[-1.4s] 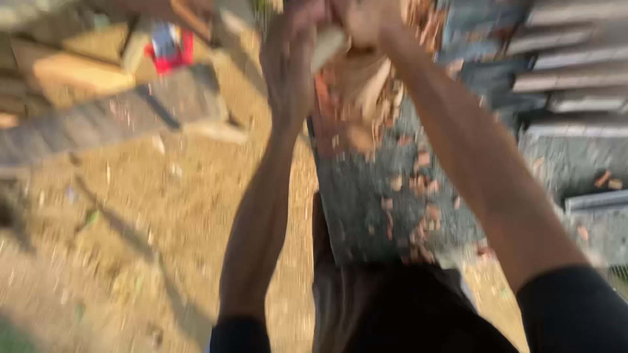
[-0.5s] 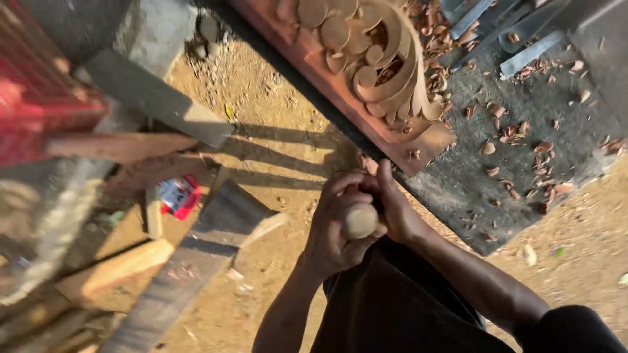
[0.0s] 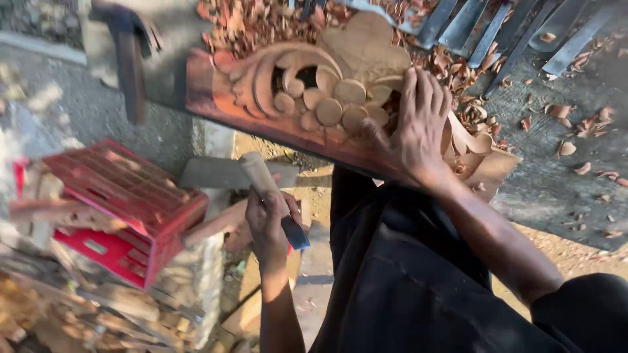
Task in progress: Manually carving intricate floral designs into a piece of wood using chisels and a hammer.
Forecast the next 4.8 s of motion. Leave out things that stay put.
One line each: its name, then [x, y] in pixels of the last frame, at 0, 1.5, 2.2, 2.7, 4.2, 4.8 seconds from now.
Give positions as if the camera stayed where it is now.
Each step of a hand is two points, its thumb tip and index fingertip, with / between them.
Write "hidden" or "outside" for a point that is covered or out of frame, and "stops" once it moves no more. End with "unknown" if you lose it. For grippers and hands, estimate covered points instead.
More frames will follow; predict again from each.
wide chisel with pale wooden handle: [273, 198] [373, 52] [362, 46] [364, 42] outside outside
left hand: [272, 194]/[276, 175] [426, 13]/[414, 19] [430, 3]/[415, 11] outside/[415, 10] outside outside
right hand: [371, 118]/[409, 68] [440, 36]/[431, 28] [435, 15]/[431, 24] [407, 19]/[427, 13] [377, 28]/[373, 41] [381, 31]/[388, 38]

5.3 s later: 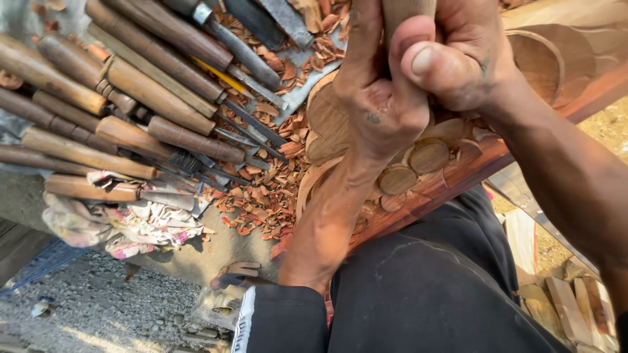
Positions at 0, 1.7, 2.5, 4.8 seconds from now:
wide chisel with pale wooden handle: [407, 20] [283, 93] [187, 154] [173, 236]
left hand: [424, 32]/outside [242, 87]/[217, 40] [176, 164]/[180, 127] [136, 266]/[204, 214]
right hand: [418, 54]/[422, 62] [406, 2]/[409, 19] [382, 144]/[380, 109] [463, 37]/outside

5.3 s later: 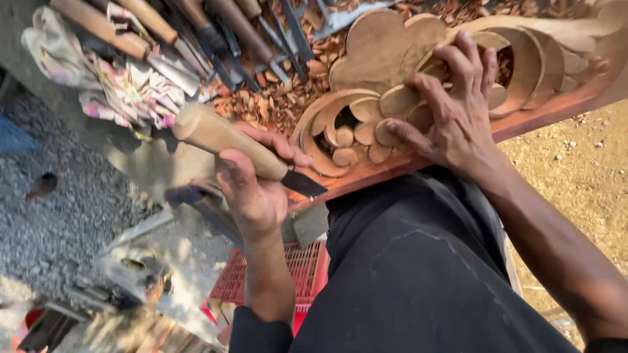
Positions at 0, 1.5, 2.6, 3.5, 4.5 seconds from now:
wide chisel with pale wooden handle: [250, 155] [273, 44] [319, 113] [256, 81] [239, 179]
left hand: [227, 160]/[263, 141] [280, 35]/[262, 17] [348, 117]/[325, 89] [294, 104]/[258, 76] [204, 186]/[235, 160]
right hand: [390, 134]/[409, 88] [377, 129]/[380, 88] [375, 124]/[371, 90] [379, 112]/[373, 88] [467, 79]/[480, 51]

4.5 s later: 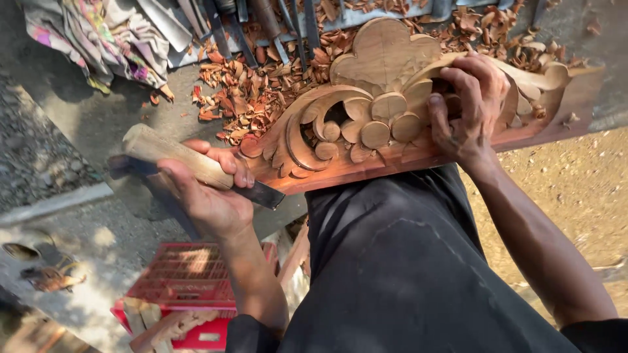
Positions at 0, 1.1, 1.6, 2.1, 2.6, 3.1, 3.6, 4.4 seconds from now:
wide chisel with pale wooden handle: [201, 169] hidden hidden outside outside outside [380, 90] [324, 170]
left hand: [159, 171]/[199, 148] [377, 33]/[393, 28] [354, 18]/[393, 30] outside/[411, 14] outside/[417, 23] outside/[400, 7] [389, 106]/[390, 95] [341, 187]/[332, 167]
right hand: [435, 98]/[449, 73] outside [288, 24]/outside unknown

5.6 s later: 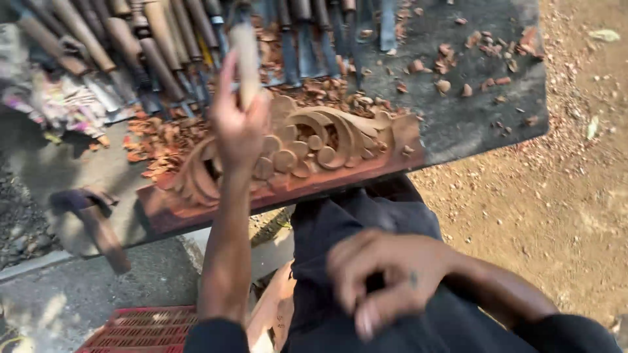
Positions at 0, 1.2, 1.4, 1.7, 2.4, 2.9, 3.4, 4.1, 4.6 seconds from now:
wide chisel with pale wooden handle: [246, 69] [233, 14] [233, 14] [233, 14] [233, 14] [233, 14] [233, 14] hidden hidden
claw hammer: [96, 224] [90, 226] [77, 235] [20, 288] [57, 249] [50, 238] [76, 238] [162, 287] [200, 295]
long chisel with dark brown handle: hidden [256, 48] [256, 48] [256, 48] [242, 42] [263, 40] [356, 81] [381, 94] [315, 86]
left hand: [263, 95]/[235, 52] [115, 236]/[86, 246] [99, 233]/[82, 241] [14, 282]/[34, 270] [62, 238]/[78, 236] [55, 228]/[71, 227] [76, 228]/[92, 228] [157, 269]/[143, 270] [208, 268]/[192, 271]
right hand: [362, 331]/[358, 312] [299, 88]/[307, 86] [306, 88]/[312, 83] [349, 65]/[356, 62] [268, 65]/[285, 45] [283, 65]/[300, 47] [351, 113]/[363, 110] [361, 128]/[360, 121] [319, 106]/[320, 95]

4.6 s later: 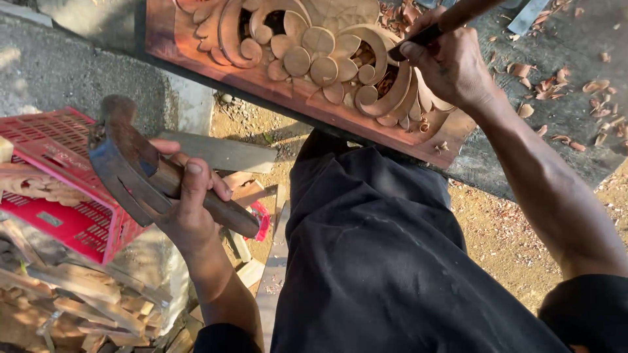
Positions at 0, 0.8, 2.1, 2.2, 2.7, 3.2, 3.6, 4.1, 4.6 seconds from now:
claw hammer: [167, 178] [315, 152] [338, 64] [335, 65] [427, 33] [454, 27] [429, 62] [486, 83] [428, 43]
long chisel with dark brown handle: [446, 22] [469, 51] hidden hidden hidden hidden hidden hidden hidden
left hand: [195, 159]/[172, 152] [334, 155]/[287, 114] [615, 30]/[599, 18] [614, 38]/outside [410, 20]/outside [370, 15]/outside [454, 30]/outside [461, 75]/[459, 37] [405, 42]/outside
right hand: [406, 45]/[416, 33] [390, 59]/[399, 45] [393, 71]/[399, 53] [392, 74]/[398, 54] [402, 93]/[408, 73] [398, 87]/[404, 65] [401, 92]/[409, 68] [387, 71]/[395, 39] [378, 66]/[382, 22]

